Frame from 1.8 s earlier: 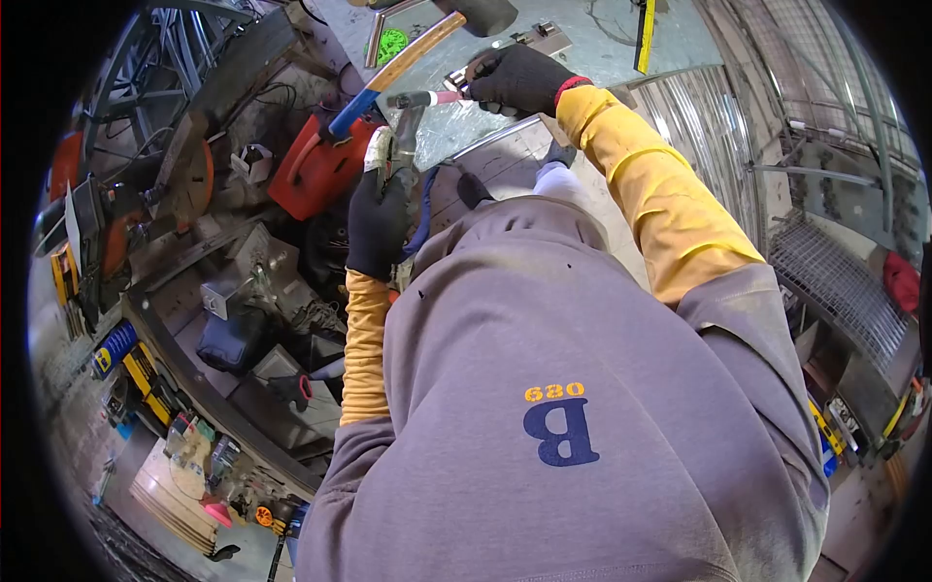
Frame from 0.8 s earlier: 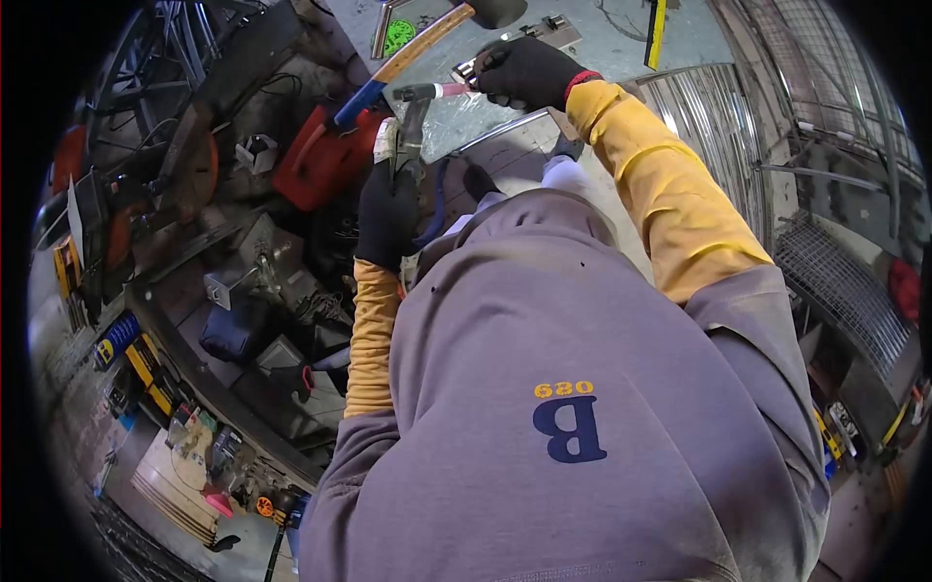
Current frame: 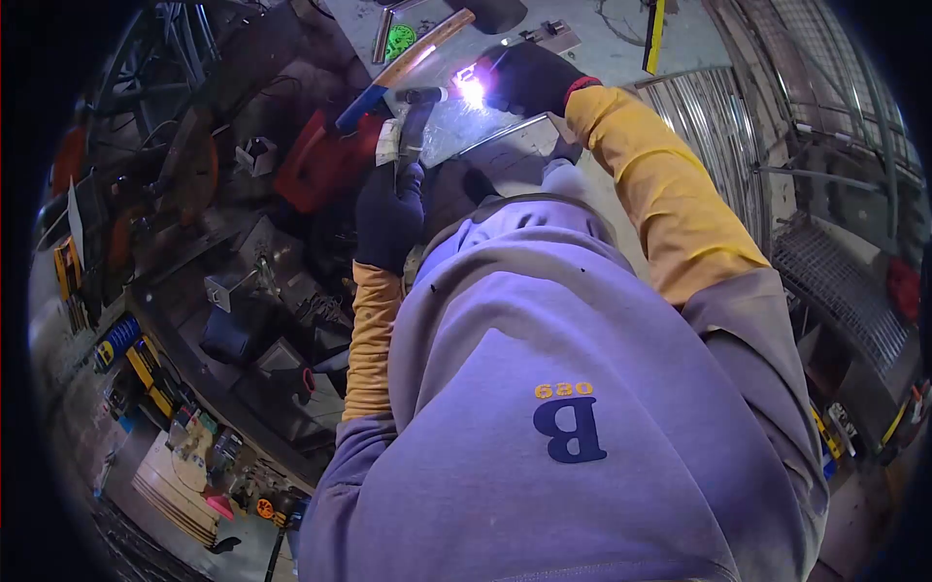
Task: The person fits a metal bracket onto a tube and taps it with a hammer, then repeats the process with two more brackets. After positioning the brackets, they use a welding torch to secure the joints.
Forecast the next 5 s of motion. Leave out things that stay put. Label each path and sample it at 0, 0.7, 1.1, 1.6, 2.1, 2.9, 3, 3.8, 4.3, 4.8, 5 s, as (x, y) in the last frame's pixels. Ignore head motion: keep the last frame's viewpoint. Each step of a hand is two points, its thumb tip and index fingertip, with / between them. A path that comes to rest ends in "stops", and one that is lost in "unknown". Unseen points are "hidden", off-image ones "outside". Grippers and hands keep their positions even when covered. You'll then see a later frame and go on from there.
welding torch with pink nozzle: (414, 128) (376, 164) (342, 186) (368, 158) (375, 164) (398, 159) (406, 146) hidden hidden hidden hidden
flat metal bracket with one end clip: (562, 42) (559, 43) (526, 66) (526, 66) (526, 66) (518, 70) (517, 72) (525, 81) (520, 79) (545, 71) (550, 74)
left hand: (414, 171)/(400, 146) (381, 211)/(354, 178) (364, 226)/(336, 197) (383, 191)/(378, 178) (393, 194)/(388, 185) (408, 181)/(395, 166) (414, 166)/(402, 153) (449, 133)/(448, 132) (382, 169)/(378, 146) (502, 131)/(490, 108) (525, 133)/(514, 111)
right hand: (489, 95)/(488, 93) (477, 89)/(487, 93) (547, 70)/(542, 81) (581, 87)/(557, 90) (593, 89)/(585, 87) (525, 49)/(573, 19) (524, 51)/(573, 20) (537, 52)/(575, 22) (537, 50)/(577, 16) (595, 75)/(587, 88) (559, 93)/(537, 124)

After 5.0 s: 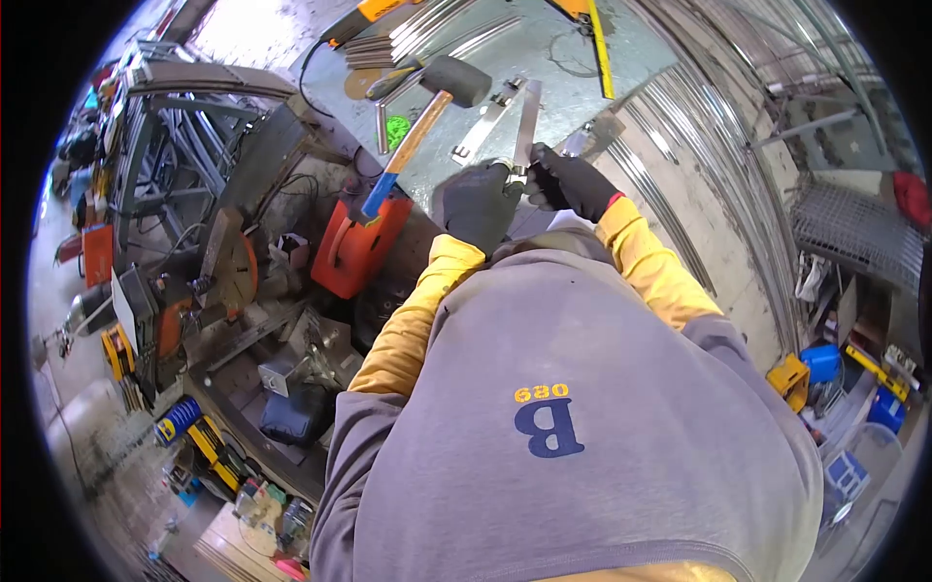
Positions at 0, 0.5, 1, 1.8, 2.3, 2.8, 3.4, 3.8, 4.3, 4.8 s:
rubber mallet with wooden and blue handle: (424, 125) (424, 125) (429, 119) (457, 208) (477, 204) (474, 199) (474, 202) (439, 173) (423, 137) (415, 153)
left hand: (520, 186)/(506, 170) (425, 168)/(411, 149) (426, 143)/(411, 121) (465, 218)/(456, 212) (489, 213)/(474, 196) (485, 209)/(467, 202) (485, 209)/(466, 208) (452, 180)/(433, 162) (430, 152)/(408, 133) (454, 187)/(448, 166)
right hand: (539, 143)/(530, 176) (562, 149)/(561, 130) (537, 158)/(512, 144) (525, 168)/(508, 145) (524, 173)/(509, 145) (522, 173)/(507, 146) (523, 175)/(508, 148) (527, 173)/(505, 144) (560, 161)/(550, 115) (542, 161)/(547, 142)

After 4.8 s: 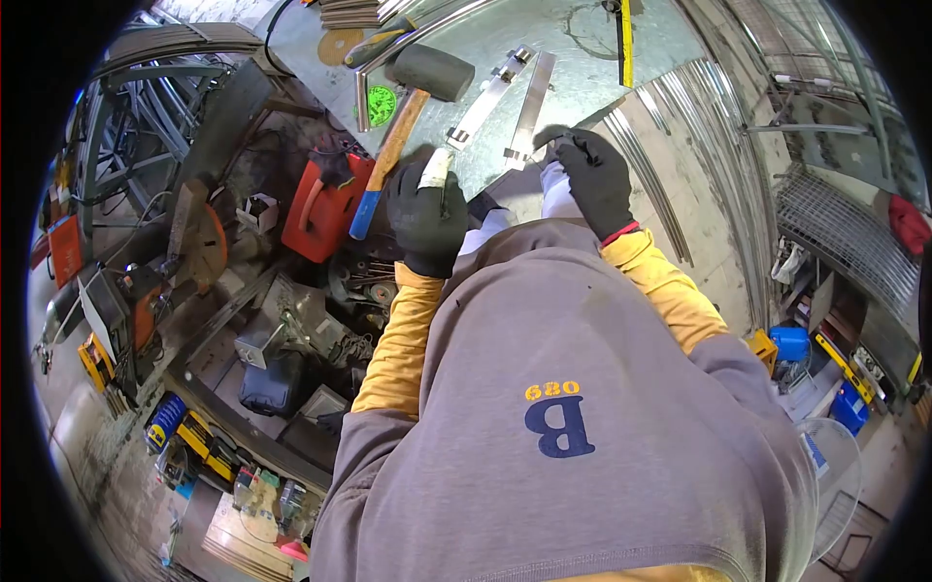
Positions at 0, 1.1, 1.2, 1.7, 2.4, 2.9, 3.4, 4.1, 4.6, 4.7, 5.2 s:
flat metal bracket with one end clip: (533, 106) (532, 106) (531, 106) (531, 110) (504, 118) (503, 118) (566, 131) (551, 90) (528, 66) stops
left hand: (448, 176)/(443, 155) (455, 160)/(446, 131) (454, 160)/(445, 132) (452, 158)/(444, 127) (473, 167)/(441, 134) (480, 162)/(441, 130) (499, 163)/(479, 138) (470, 164)/(457, 134) (431, 164)/(429, 138) (432, 162)/(430, 142) (438, 162)/(443, 143)
right hand: (549, 152)/(555, 128) (534, 124)/(536, 162) (528, 123)/(537, 165) (531, 136)/(549, 161) (483, 129)/(511, 69) (502, 104)/(525, 50) (570, 125)/(586, 99) (571, 102)/(543, 98) (549, 80)/(513, 78) (550, 83)/(514, 78) (550, 73)/(510, 79)

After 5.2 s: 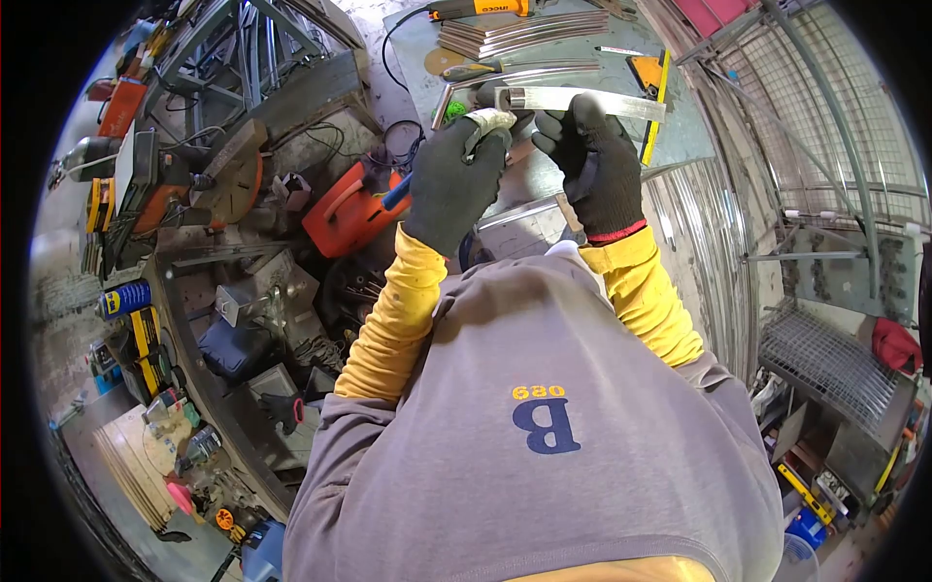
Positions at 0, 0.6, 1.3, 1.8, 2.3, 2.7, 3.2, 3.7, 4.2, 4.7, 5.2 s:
flat metal bracket with one end clip: (578, 99) (582, 95) (665, 181) (653, 110) (648, 43) (630, 33) (634, 34) (631, 33) stops
L-shaped steel tube: (504, 74) (504, 74) (499, 74) (334, 41) (505, 171) (511, 165) (518, 161) stops
left hand: (499, 137)/(504, 132) (484, 174)/(477, 179) (452, 81)/(437, 74) (330, 149)/(350, 141) (449, 247)/(458, 220) (460, 241)/(470, 217) (462, 238)/(471, 228) (469, 240)/(476, 223) stops
right hand: (590, 101)/(564, 103) (591, 100)/(574, 97) (673, 176)/(663, 149) (669, 102)/(646, 81) (676, 37)/(624, 6) (673, 33)/outside (658, 32)/(614, 3) (662, 26)/(627, 26) (664, 30)/(630, 53) (667, 34)/(631, 56) (661, 33)/(623, 58)

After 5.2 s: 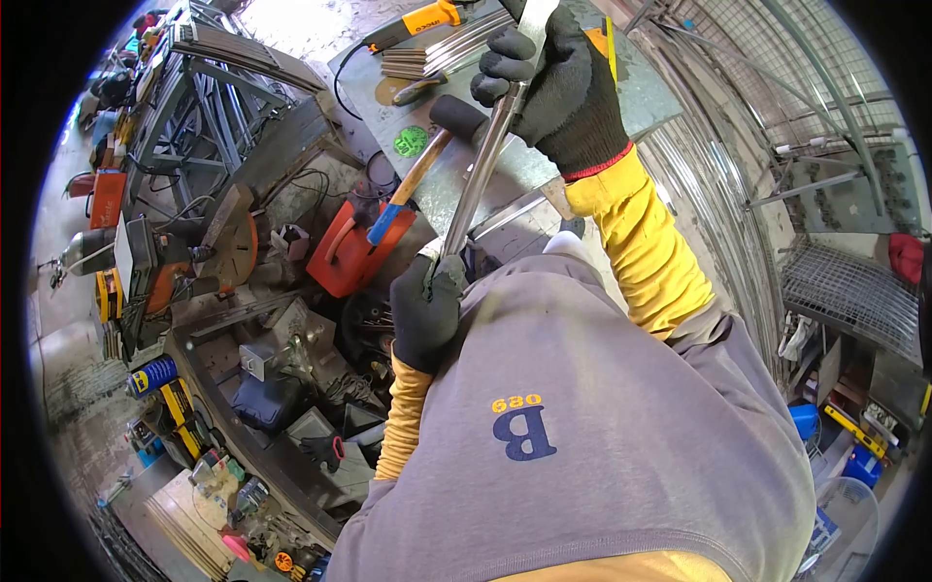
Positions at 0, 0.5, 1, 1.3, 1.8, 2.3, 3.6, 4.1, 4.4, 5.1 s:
flat metal bracket with one end clip: (534, 22) (537, 21) (526, 26) (525, 29) (529, 29) (545, 31) (559, 29) (544, 43) (549, 42) (531, 45)
L-shaped steel tube: (476, 175) (464, 222) (445, 216) (445, 215) (459, 185) (480, 183) (484, 183) (470, 191) (433, 218) (449, 219)
left hand: (449, 259)/(456, 244) (443, 290)/(444, 282) (433, 283)/(437, 265) (434, 283)/(438, 266) (436, 273)/(441, 252) (450, 268)/(459, 259) (456, 260)/(464, 249) (439, 274)/(447, 258) (419, 286)/(429, 270) (432, 281)/(442, 268)
right hand: (568, 6)/(536, 44) outside outside outside outside (586, 1)/outside (582, 21)/(525, 1) (589, 14)/outside outside (557, 7)/outside

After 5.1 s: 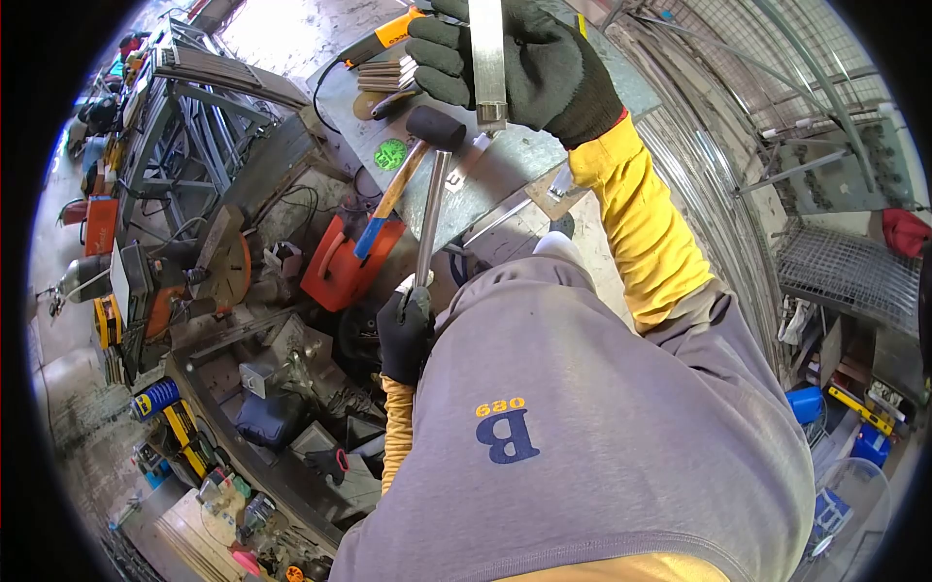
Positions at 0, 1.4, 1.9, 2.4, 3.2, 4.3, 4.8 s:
flat metal bracket with one end clip: (488, 52) (519, 104) (557, 175) (533, 172) (493, 168) stops
L-shaped steel tube: (430, 230) (384, 179) (414, 104) (392, 124) stops
left hand: (418, 292)/(428, 278) (357, 260)/(356, 236) (393, 135)/(386, 126) (461, 204)/(444, 182) (473, 203)/(437, 186) stops
right hand: (511, 10)/(438, 3) (544, 79)/(511, 75) (565, 165)/(540, 150) (539, 168)/(519, 153) (528, 151)/(515, 115) (517, 154)/(503, 122) (515, 153)/(505, 121)

